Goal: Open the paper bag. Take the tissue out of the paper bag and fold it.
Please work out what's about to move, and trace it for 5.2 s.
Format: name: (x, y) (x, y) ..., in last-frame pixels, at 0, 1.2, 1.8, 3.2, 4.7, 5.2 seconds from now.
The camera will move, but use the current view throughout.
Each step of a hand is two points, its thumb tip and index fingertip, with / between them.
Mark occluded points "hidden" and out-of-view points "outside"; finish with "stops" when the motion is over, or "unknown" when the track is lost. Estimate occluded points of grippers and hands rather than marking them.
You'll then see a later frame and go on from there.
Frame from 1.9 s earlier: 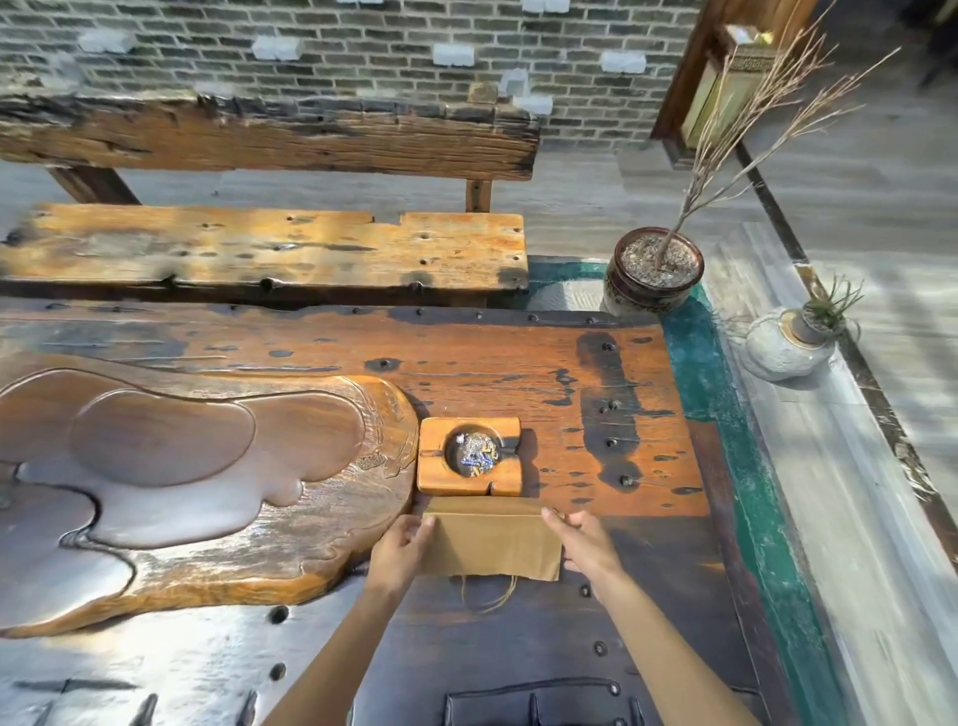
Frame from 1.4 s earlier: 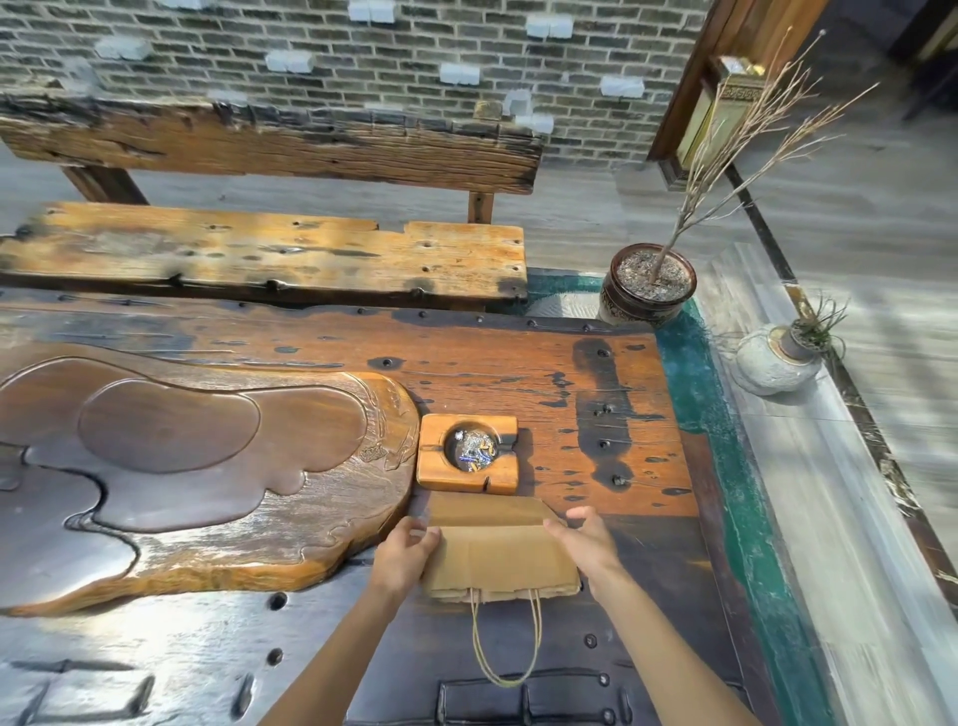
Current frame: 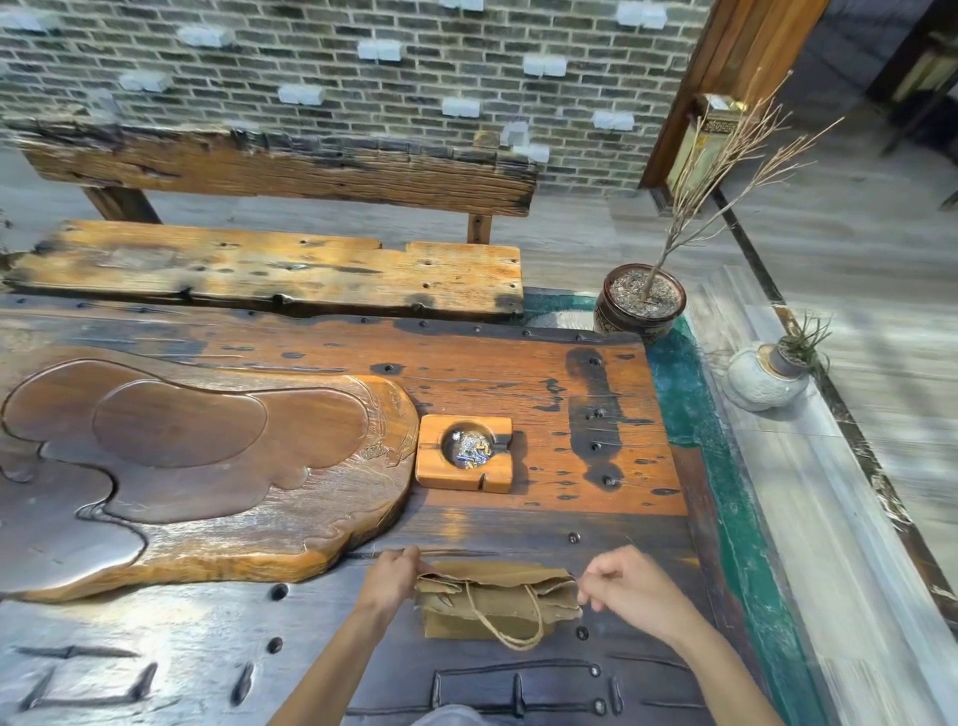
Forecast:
brown paper bag: (495, 599) (490, 590) (488, 583) (522, 574) (533, 569) (541, 577)
left hand: (410, 554)/(440, 580) (467, 570)/(442, 545) (445, 547)/(445, 515) (463, 572)/(448, 542) (486, 598)/(465, 512) (485, 605)/(468, 518)
right hand: (583, 585)/(576, 607) (532, 579)/(521, 527) (513, 570)/(489, 552) (569, 603)/(523, 540) (546, 602)/(540, 595) (559, 587)/(549, 583)

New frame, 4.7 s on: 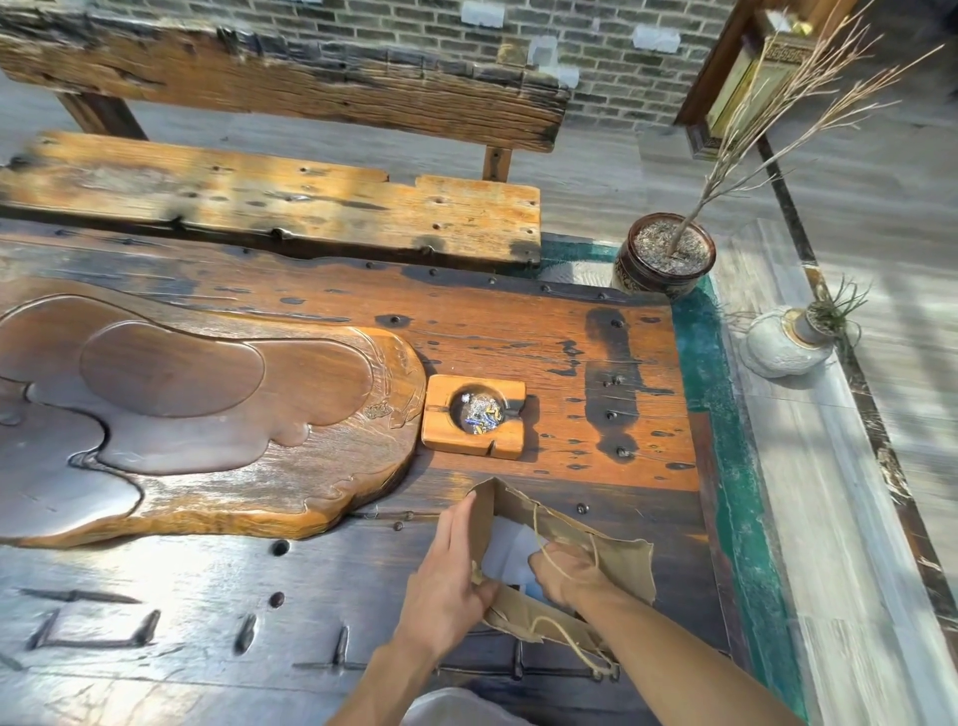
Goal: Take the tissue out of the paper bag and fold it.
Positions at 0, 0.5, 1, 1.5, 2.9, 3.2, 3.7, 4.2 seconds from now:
brown paper bag: (554, 572) (566, 589) (580, 612) outside stops
white tissue: (510, 551) (514, 557) (571, 599) (672, 694) (640, 614) (628, 603) (634, 581) (650, 596)
left hand: (495, 583)/(477, 492) (495, 590)/(481, 499) (501, 581)/(489, 500) (628, 621)/(637, 534) (574, 488)/(594, 472) (572, 519)/(582, 478) (541, 486)/(573, 476) (523, 479)/(558, 525)
right hand: (553, 578)/(546, 569) (569, 566)/(557, 558) (624, 574)/(614, 591) (667, 560)/(679, 581) (658, 480)/(631, 477) (612, 542)/(619, 476) (664, 516)/(661, 474) (689, 495)/(674, 505)

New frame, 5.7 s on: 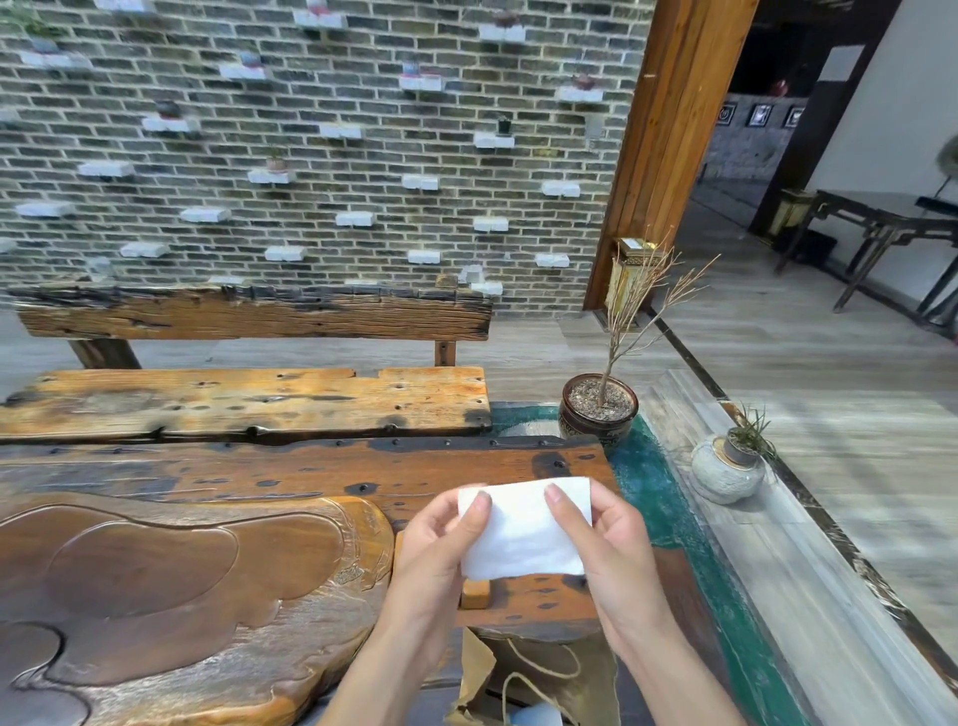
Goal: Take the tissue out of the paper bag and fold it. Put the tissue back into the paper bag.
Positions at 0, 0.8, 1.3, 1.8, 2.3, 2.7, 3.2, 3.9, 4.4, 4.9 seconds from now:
brown paper bag: (536, 683) (536, 683) (536, 683) (536, 683) (536, 683) (536, 683) (535, 689) (529, 658) (522, 636) (523, 624)
white tissue: (524, 528) (522, 543) (525, 544) (523, 560) (539, 574) (643, 605) (611, 666) (546, 669) (512, 675) (496, 694)
left hand: (498, 495)/(506, 498) (498, 483)/(504, 507) (521, 512)/(524, 513) (492, 501)/(493, 519) (497, 513)/(502, 531) (478, 587)/(479, 623) (489, 678)/(507, 650) (461, 709)/(491, 611) (461, 695)/(487, 598) (457, 688)/(480, 597)
right hand: (547, 493)/(535, 496) (565, 485)/(549, 520) (546, 512)/(553, 533) (549, 505)/(539, 528) (551, 529)/(531, 543) (647, 558)/(630, 576) (611, 616)/(609, 656) (545, 634)/(555, 642) (515, 661)/(509, 682) (493, 676)/(489, 700)

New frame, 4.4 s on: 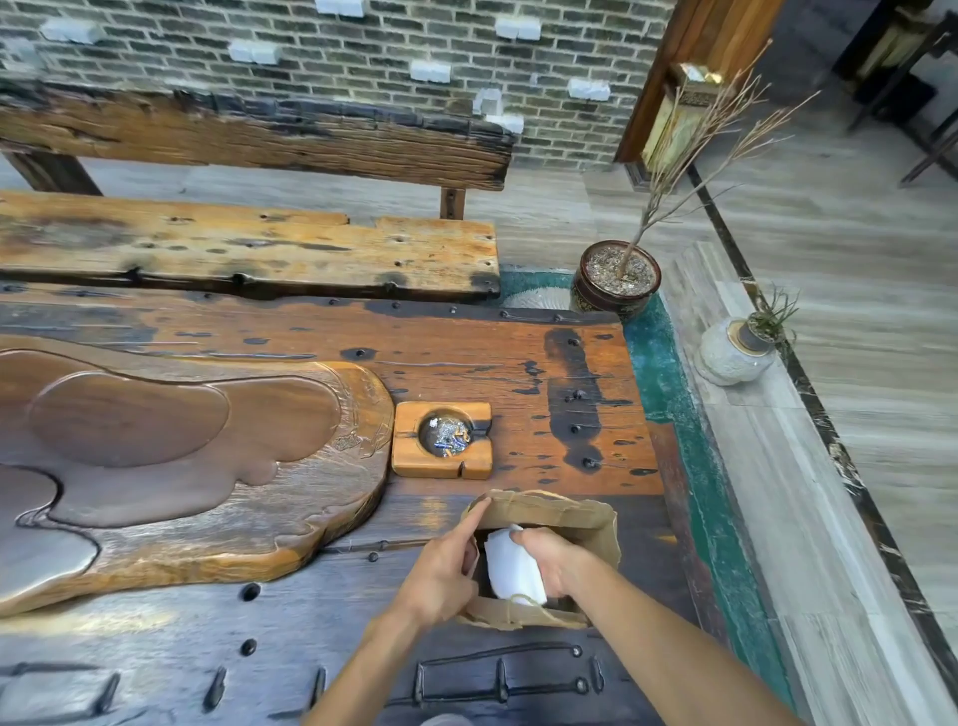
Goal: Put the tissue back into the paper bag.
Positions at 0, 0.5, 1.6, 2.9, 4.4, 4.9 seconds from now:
white tissue: (513, 566) (490, 575) (471, 585) (495, 567) stops
blue and white paper cup: (524, 576) (524, 576) (524, 576) (527, 567) (546, 573) (550, 571)
left hand: (461, 583)/(492, 494) (457, 576)/(485, 492) (453, 577)/(478, 490) (456, 574)/(479, 489) (458, 573)/(486, 491) (486, 567)/(502, 522)
right hand: (512, 539)/(505, 556) (488, 543)/(483, 560) (466, 554)/(462, 569) (550, 568)/(546, 561) (566, 570)/(561, 565) (589, 536)/(577, 540)

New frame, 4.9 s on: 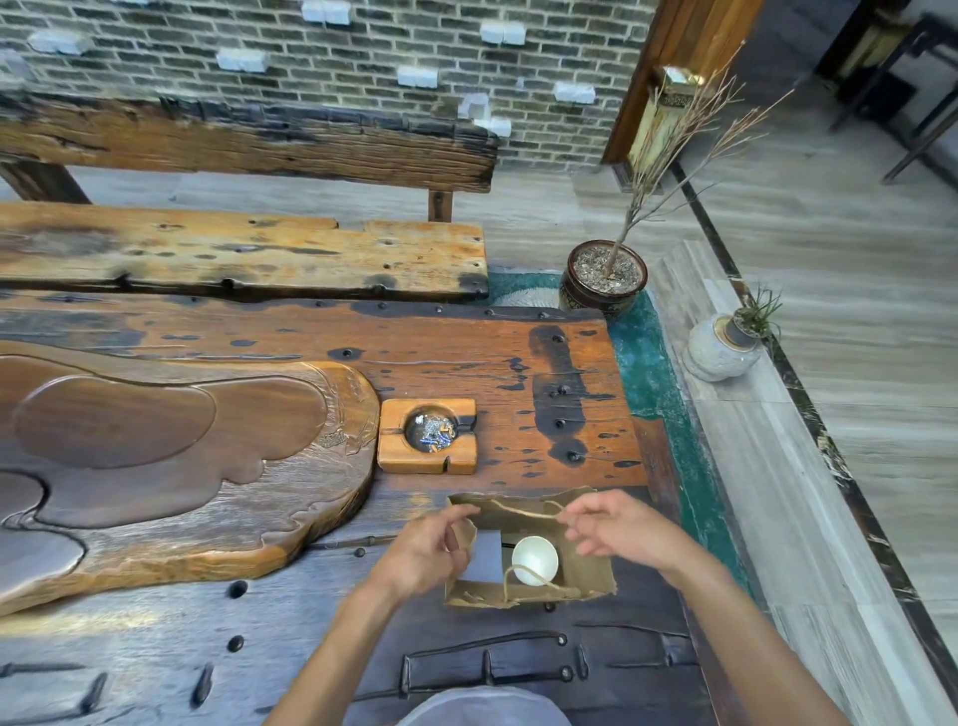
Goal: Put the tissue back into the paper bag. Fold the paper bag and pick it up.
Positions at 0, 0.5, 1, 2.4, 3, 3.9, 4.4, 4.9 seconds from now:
brown paper bag: (528, 551) (529, 551) (524, 557) (505, 563) (501, 559) (501, 558) (502, 528) (512, 442)
left hand: (467, 551)/(483, 508) (425, 503)/(433, 518) (446, 501)/(469, 530) (477, 559)/(490, 543) (470, 544)/(465, 551) (445, 567)/(449, 571) (446, 515)/(426, 521) (439, 406)/(435, 418)
right hand: (567, 519)/(556, 523) (616, 488)/(609, 505) (584, 496)/(567, 534) (523, 556)/(515, 540) (528, 553)/(524, 539) (558, 568)/(546, 542) (556, 518)/(555, 516) (587, 424)/(591, 420)

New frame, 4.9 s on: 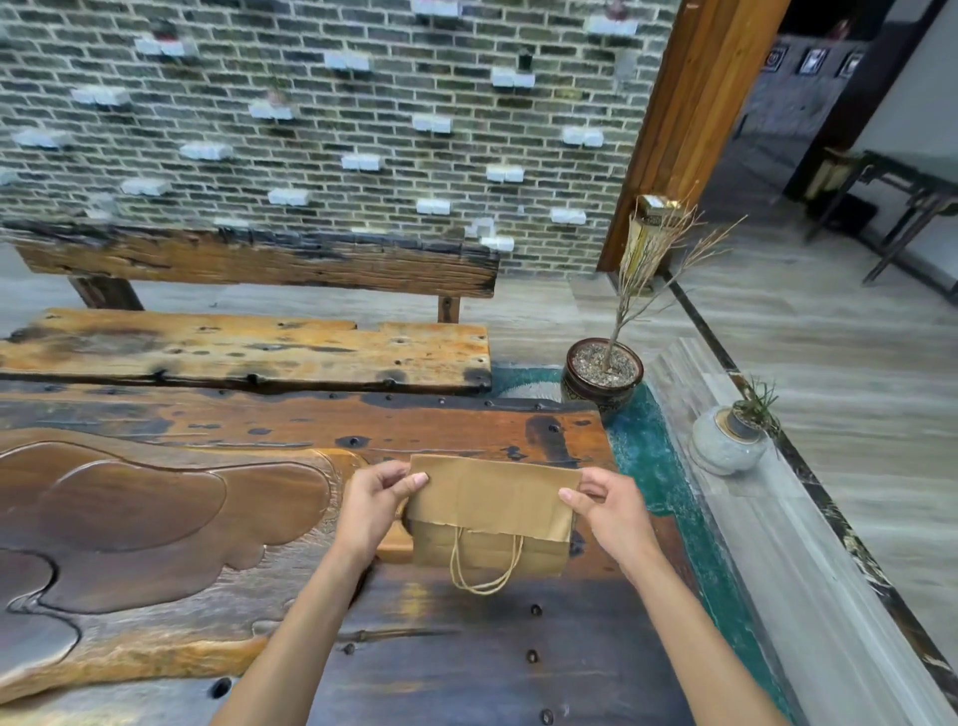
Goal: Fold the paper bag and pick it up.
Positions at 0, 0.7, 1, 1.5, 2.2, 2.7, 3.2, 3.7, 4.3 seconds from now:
brown paper bag: (491, 513) (497, 399) (502, 347) (400, 269) outside hidden hidden outside outside
left hand: (427, 480)/(423, 491) (400, 331)/(404, 323) (380, 257)/(389, 258) (203, 159)/(208, 144) unknown
right hand: (563, 499)/(565, 494) (598, 355)/(606, 340) (630, 286)/(631, 264) (553, 176)/(546, 154) outside unknown

